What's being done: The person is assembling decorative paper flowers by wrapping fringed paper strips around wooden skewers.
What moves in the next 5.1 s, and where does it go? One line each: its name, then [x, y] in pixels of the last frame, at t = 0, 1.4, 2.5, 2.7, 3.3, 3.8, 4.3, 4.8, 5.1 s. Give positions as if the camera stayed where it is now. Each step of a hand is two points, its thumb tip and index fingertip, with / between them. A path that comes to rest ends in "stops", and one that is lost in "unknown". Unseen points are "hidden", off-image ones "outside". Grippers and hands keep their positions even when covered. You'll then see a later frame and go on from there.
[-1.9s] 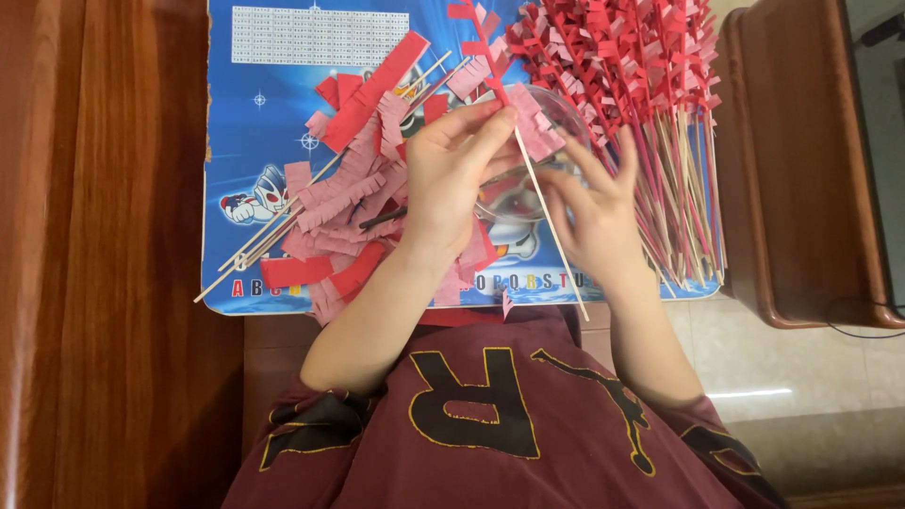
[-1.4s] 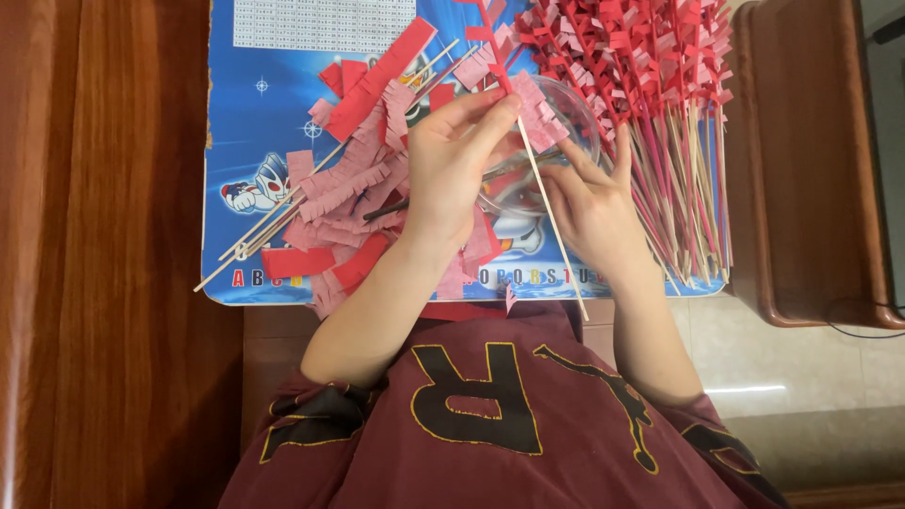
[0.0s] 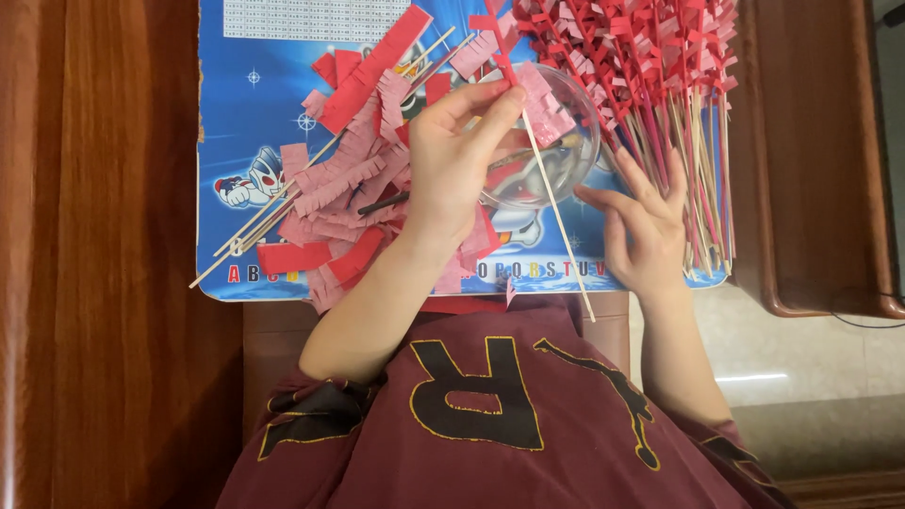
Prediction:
skewer wrapped in red and pink paper fringe: [525, 116] [526, 105] [569, 134] [571, 132] [582, 146] [586, 144] [588, 143] stops
left hand: [512, 101]/[518, 90] [514, 92]/[538, 86] [557, 141]/[586, 125] [561, 143]/[588, 127] [573, 162]/[595, 145] [572, 152]/[589, 138] [576, 159]/[597, 146] [580, 163]/[608, 152] [582, 162]/[610, 170]
right hand: [616, 204]/[597, 199] [562, 211]/[556, 182] [587, 217]/[554, 201] [591, 214]/[553, 205] [621, 221]/[583, 236] [621, 219]/[592, 239] [623, 218]/[605, 241] [620, 220]/[596, 245] [622, 229]/[595, 247]

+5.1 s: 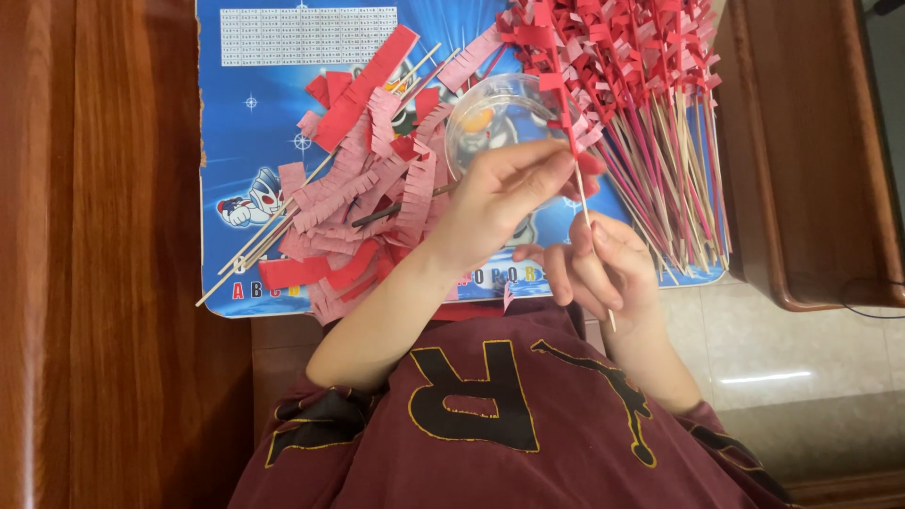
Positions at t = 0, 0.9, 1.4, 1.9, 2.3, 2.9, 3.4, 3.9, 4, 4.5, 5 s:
skewer wrapped in red and pink paper fringe: [574, 151] [645, 146] [691, 117] hidden hidden hidden hidden hidden hidden hidden hidden
thin wooden skewer: hidden hidden hidden hidden hidden hidden hidden hidden hidden [317, 153] [254, 172]
left hand: [564, 166]/[592, 172] [556, 167]/[586, 163] [471, 117]/[481, 80] [332, 77]/[329, 49] [327, 131]/[321, 120] [298, 173]/[289, 160] [242, 223]/[238, 218] [263, 227]/[258, 227] [271, 219]/[267, 213] [323, 161]/[321, 156] [280, 151]/[279, 145]
right hand: [609, 228]/[583, 247] [653, 231]/[622, 245] [707, 153]/[706, 144] [697, 155]/[712, 138] [728, 169]/[728, 148] [639, 144]/[632, 123] [389, 146]/[379, 120] [322, 132]/[315, 124] [336, 112]/[333, 106] [370, 88]/[359, 67] [390, 79]/[377, 68]

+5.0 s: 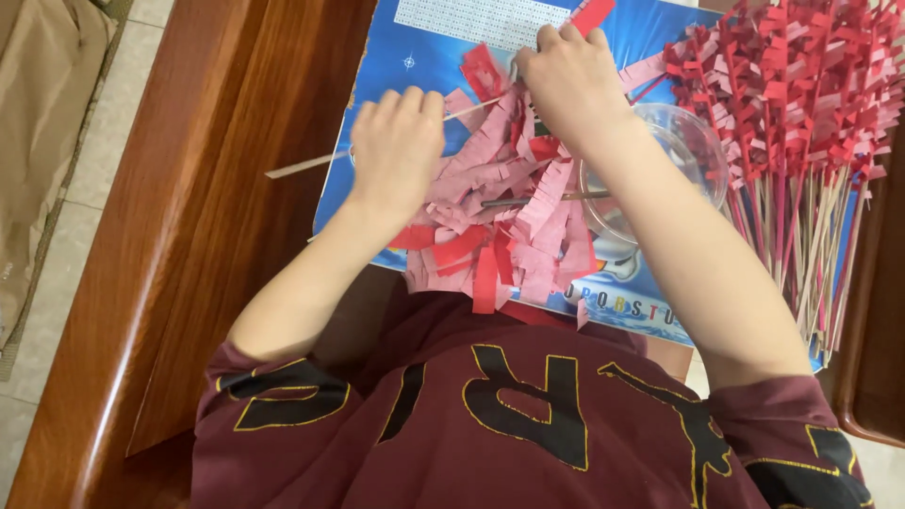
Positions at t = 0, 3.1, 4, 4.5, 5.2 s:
thin wooden skewer: [396, 137] outside [882, 253] [840, 231] [827, 212]
red and pink fringed paper strip: hidden [607, 35] [613, 36] [790, 267] [717, 299]
left hand: [425, 123]/[426, 117] [607, 33]/[595, 16] [646, 34]/[642, 28] [758, 257]/[794, 237] [759, 267]/[783, 244]
right hand: [543, 80]/[534, 66] outside/[884, 182] [891, 260]/[867, 194] [768, 260]/[798, 233] [745, 259]/[771, 244]

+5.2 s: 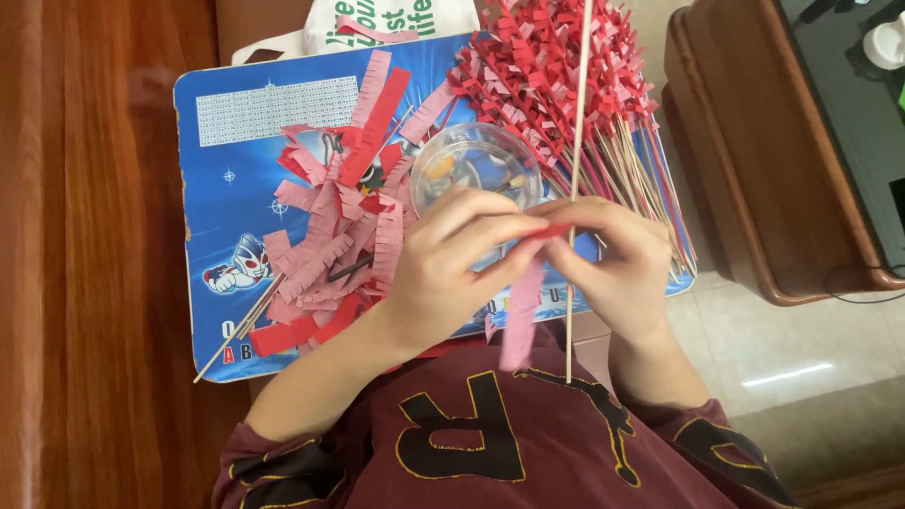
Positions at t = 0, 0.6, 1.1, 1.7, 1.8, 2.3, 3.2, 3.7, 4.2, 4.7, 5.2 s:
thin wooden skewer: [575, 177] [557, 129] [507, 131] [509, 134] [507, 135] [494, 136] [498, 139] [496, 139] [494, 143] [495, 171] [481, 152]
red and pink fringed paper strip: [527, 280] [479, 124] [468, 109] [473, 107] [470, 103] [466, 94] [502, 93] [490, 103] [471, 69] [487, 115] [509, 166]
left hand: [536, 244]/[534, 222] [441, 45]/[449, 31] [433, 42]/[445, 26] [435, 50]/[447, 37] [437, 54]/[446, 34] [417, 45]/[438, 38] [453, 64]/[452, 39] [437, 65]/[440, 43] [439, 69]/[443, 46] [442, 74]/[446, 52] [425, 68]/[430, 51]
right hand: [544, 235]/[552, 217] [570, 231]/[575, 183] [548, 241]/[544, 196] [549, 243]/[546, 199] [548, 241]/[545, 198] [542, 243]/[536, 202] [537, 249]/[534, 206] [538, 251]/[534, 209] [535, 248]/[533, 212] [567, 216]/[578, 157] [573, 208]/[531, 211]

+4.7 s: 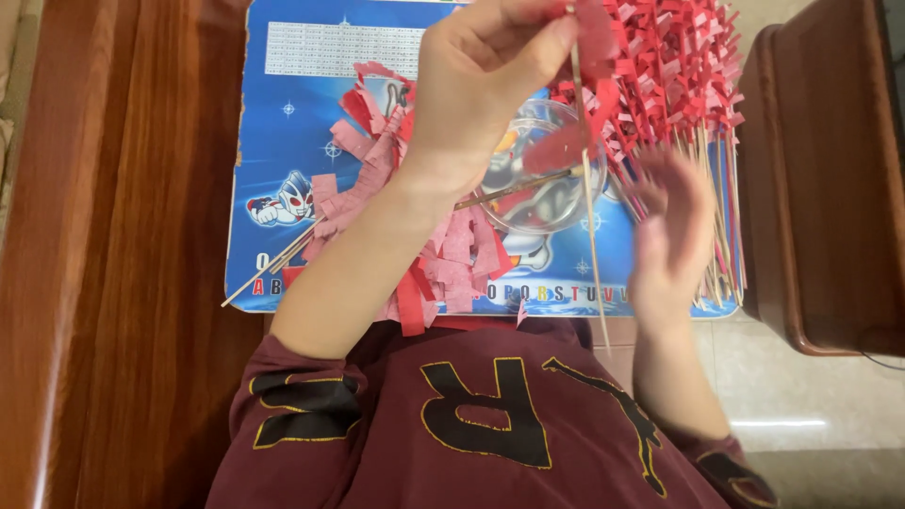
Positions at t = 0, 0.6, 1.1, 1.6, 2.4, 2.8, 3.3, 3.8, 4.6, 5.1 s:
thin wooden skewer: [585, 153] [575, 130] [572, 137] [570, 142] [556, 159] [537, 180] [522, 188] [529, 185] [554, 196] [558, 198]
red and pink fringed paper strip: [594, 92] [601, 151] [508, 103] [515, 142] [526, 156] [497, 155] [482, 163] [504, 168] [556, 161] [562, 165]
left hand: [560, 36]/[569, 14] [541, 27]/[550, 9] [477, 3]/[498, 4] [499, 15]/[522, 33] [505, 34]/[524, 29] [477, 38]/[506, 49] [456, 47]/[493, 89] [484, 63]/[510, 101] [507, 93]/[546, 88] [545, 139]/[562, 110]
right hand: [644, 216]/[674, 157] [658, 209]/[608, 203] [611, 226]/[615, 205] [607, 239]/[597, 226] [577, 243]/[573, 232] [560, 243]/[548, 240] [552, 257]/[531, 266] [551, 252]/[537, 246] [572, 251]/[548, 263] [577, 258]/[551, 273]

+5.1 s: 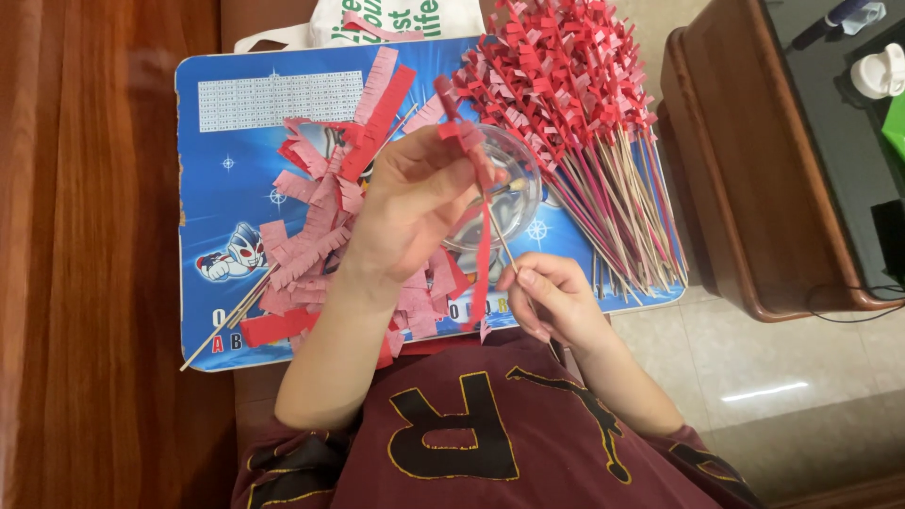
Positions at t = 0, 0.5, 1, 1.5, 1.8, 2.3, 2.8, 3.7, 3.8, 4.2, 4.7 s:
thin wooden skewer: [492, 219] [499, 213] [502, 210] [507, 207] [509, 208] [512, 211] [515, 203] [522, 211] [523, 208] [522, 209] [533, 213]
red and pink fringed paper strip: [482, 191] [496, 183] [489, 186] [511, 183] [518, 194] [517, 195] [525, 175] [526, 191] [523, 184] [521, 187] [532, 189]
left hand: [462, 170]/[471, 142] [467, 156]/[475, 128] [465, 162]/[491, 156] [478, 172]/[499, 156] [478, 176]/[498, 156] [494, 193]/[507, 167] [488, 165]/[498, 146] [498, 188]/[518, 177] [498, 186]/[517, 179] [499, 189]/[521, 175] [523, 217]/[539, 199]
right hand: [526, 270]/[505, 287] [517, 266]/[495, 267] [529, 265]/[506, 278] [537, 263]/[509, 281] [542, 265]/[514, 279] [550, 273]/[519, 295] [523, 258]/[510, 234] [543, 260]/[511, 273] [545, 261]/[517, 273] [548, 261]/[524, 271] [558, 268]/[532, 287]

